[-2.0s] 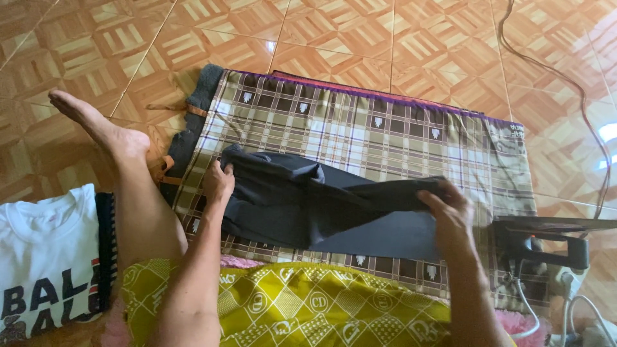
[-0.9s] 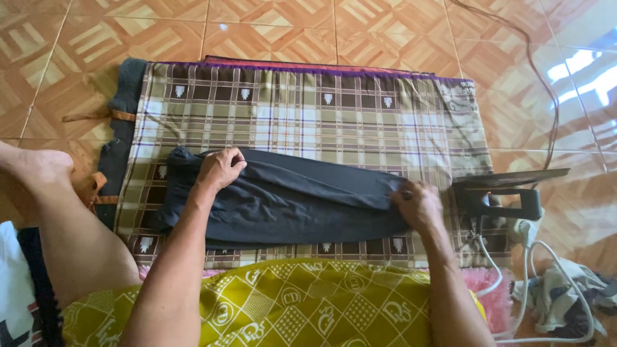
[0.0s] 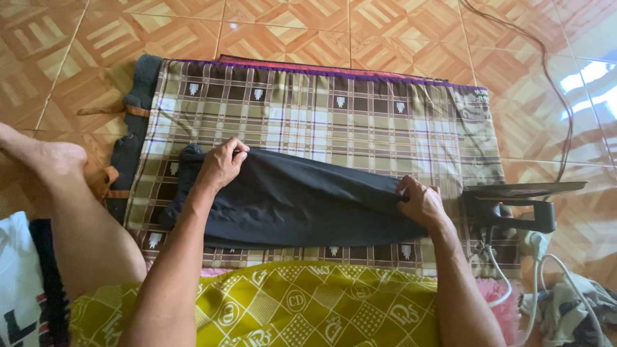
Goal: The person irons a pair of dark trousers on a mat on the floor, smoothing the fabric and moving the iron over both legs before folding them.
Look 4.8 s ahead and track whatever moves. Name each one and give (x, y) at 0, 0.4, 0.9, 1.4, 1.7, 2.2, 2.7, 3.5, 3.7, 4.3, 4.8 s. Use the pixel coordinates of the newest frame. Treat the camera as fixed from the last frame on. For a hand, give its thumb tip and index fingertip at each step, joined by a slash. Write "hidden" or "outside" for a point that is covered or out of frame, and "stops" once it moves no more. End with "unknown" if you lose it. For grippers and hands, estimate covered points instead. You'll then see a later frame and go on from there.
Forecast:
left hand: (247, 155)/(245, 152) (252, 150)/(249, 148) (246, 155)/(245, 153) (248, 151)/(246, 149) (249, 151)/(248, 150) (243, 160)/(241, 157) (249, 151)/(247, 151) (215, 170)/(214, 166) (215, 153)/(211, 150) (227, 196)/(223, 186) (236, 233)/(239, 240)
right hand: (400, 205)/(400, 191) (386, 195)/(390, 191) (385, 198)/(386, 185) (419, 187)/(422, 186) (423, 193)/(430, 191) (421, 204)/(421, 201) (418, 189)/(420, 187) (414, 193)/(418, 189) (413, 189)/(419, 190) (423, 194)/(429, 206) (423, 201)/(429, 208)

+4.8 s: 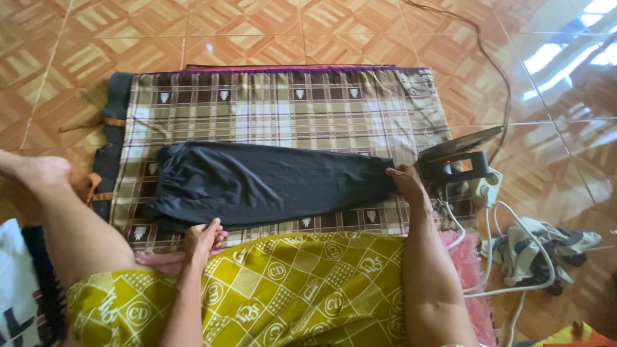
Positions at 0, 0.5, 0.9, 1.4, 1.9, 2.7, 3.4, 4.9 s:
black clothes iron with white cord: (457, 160) (457, 160) (457, 160) (457, 155) (369, 167) (347, 168) (360, 166) (410, 166)
right hand: (384, 170)/(391, 177) (374, 173)/(378, 170) (422, 173)/(416, 181) (470, 163)/(480, 172) (376, 151)/(389, 151) (335, 149)/(351, 153) (359, 142)/(365, 149) (402, 146)/(417, 152)

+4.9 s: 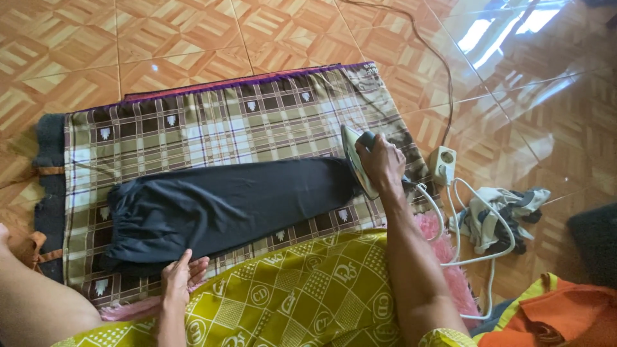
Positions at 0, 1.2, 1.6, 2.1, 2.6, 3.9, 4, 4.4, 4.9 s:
dark trousers: (231, 206) (231, 206) (231, 206) (231, 206) (231, 206) (231, 206) (227, 202) (223, 204) (218, 206)
black clothes iron with white cord: (368, 162) (300, 188) (295, 175) (288, 215) (283, 216) (269, 217) (262, 217) (258, 215) (244, 219)
left hand: (192, 249)/(204, 258) (192, 251)/(200, 256) (196, 248)/(190, 256) (199, 253)/(193, 257) (199, 257)/(201, 258) (119, 242)/(113, 240) (130, 240)/(117, 236) (123, 253)/(118, 235) (114, 241)/(118, 242)
right hand: (358, 144)/(373, 146) (278, 188)/(291, 177) (275, 169)/(290, 160) (275, 225)/(285, 208) (266, 229)/(277, 209) (262, 227)/(272, 205) (258, 226)/(274, 207) (258, 223)/(272, 206) (241, 229)/(254, 211)

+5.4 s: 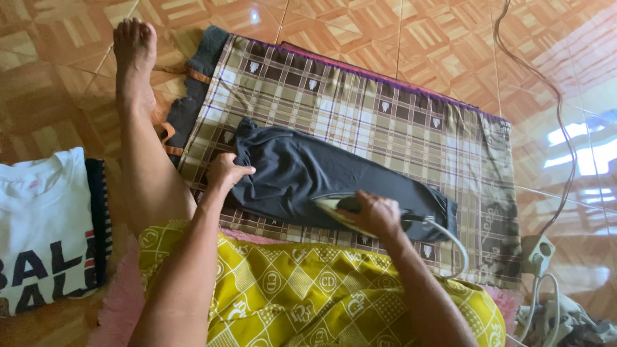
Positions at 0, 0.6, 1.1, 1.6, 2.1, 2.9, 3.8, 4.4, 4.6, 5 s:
black clothes iron with white cord: (359, 212) (361, 207) (315, 192) (324, 197) (349, 216) (289, 208) (304, 217) (269, 208) (281, 210) (374, 206)
left hand: (250, 169)/(237, 162) (234, 165)/(226, 165) (236, 171)/(225, 164) (231, 185)/(222, 173) (219, 187)/(220, 169) (220, 180)/(218, 170) (221, 186)/(219, 165) (210, 171)/(208, 158) (223, 165)/(218, 161) (240, 159)/(227, 151)
right hand: (337, 216)/(356, 207) (341, 206)/(361, 199) (293, 192)/(311, 184) (297, 197)/(316, 188) (327, 217)/(346, 208) (268, 214)/(284, 202) (283, 223)/(299, 209) (248, 214)/(263, 200) (262, 218)/(274, 204) (354, 202)/(376, 196)

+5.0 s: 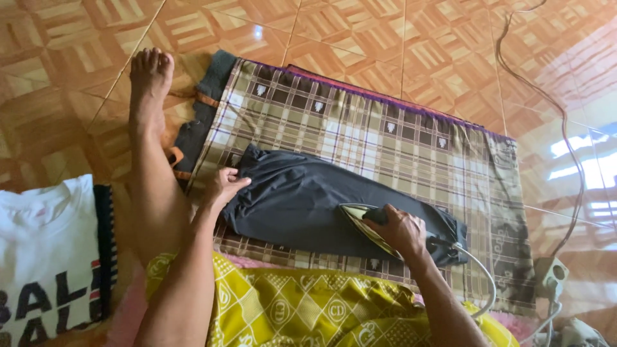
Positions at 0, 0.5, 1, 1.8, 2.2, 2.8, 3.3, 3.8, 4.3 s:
black clothes iron with white cord: (384, 228) (373, 196) (365, 207) (363, 205) (361, 199) (329, 175) (306, 160) (333, 175) (351, 201)
left hand: (248, 180)/(234, 172) (252, 162)/(238, 151) (259, 157)/(258, 154) (262, 156)/(260, 153) (269, 143)/(266, 144) (261, 143)/(257, 142) (253, 140)/(246, 132) (235, 169)/(227, 173) (252, 169)/(244, 172)
right hand: (364, 224)/(385, 219) (351, 191)/(372, 187) (348, 211)/(365, 201) (348, 209)/(364, 197) (344, 200)/(363, 191) (310, 171)/(328, 164) (286, 154)/(304, 149) (312, 164)/(328, 160) (331, 192)/(348, 188)

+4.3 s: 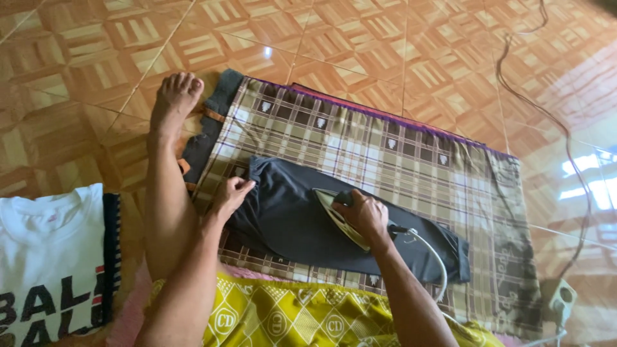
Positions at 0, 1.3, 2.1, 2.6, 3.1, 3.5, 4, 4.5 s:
black clothes iron with white cord: (352, 216) (317, 195) (385, 238) (333, 228) (362, 232) (438, 252) (439, 240) (439, 232)
left hand: (255, 182)/(248, 185) (247, 181)/(242, 184) (253, 200)/(238, 185) (243, 200)/(232, 186) (227, 187)/(217, 177) (356, 255)/(351, 236) (366, 293)/(370, 274) (363, 292)/(367, 273)
right hand: (332, 206)/(349, 203) (296, 187)/(316, 180) (364, 229)/(386, 227) (313, 228)/(331, 221) (340, 224)/(359, 220) (435, 231)/(450, 240) (446, 226)/(451, 228) (451, 217)/(450, 220)

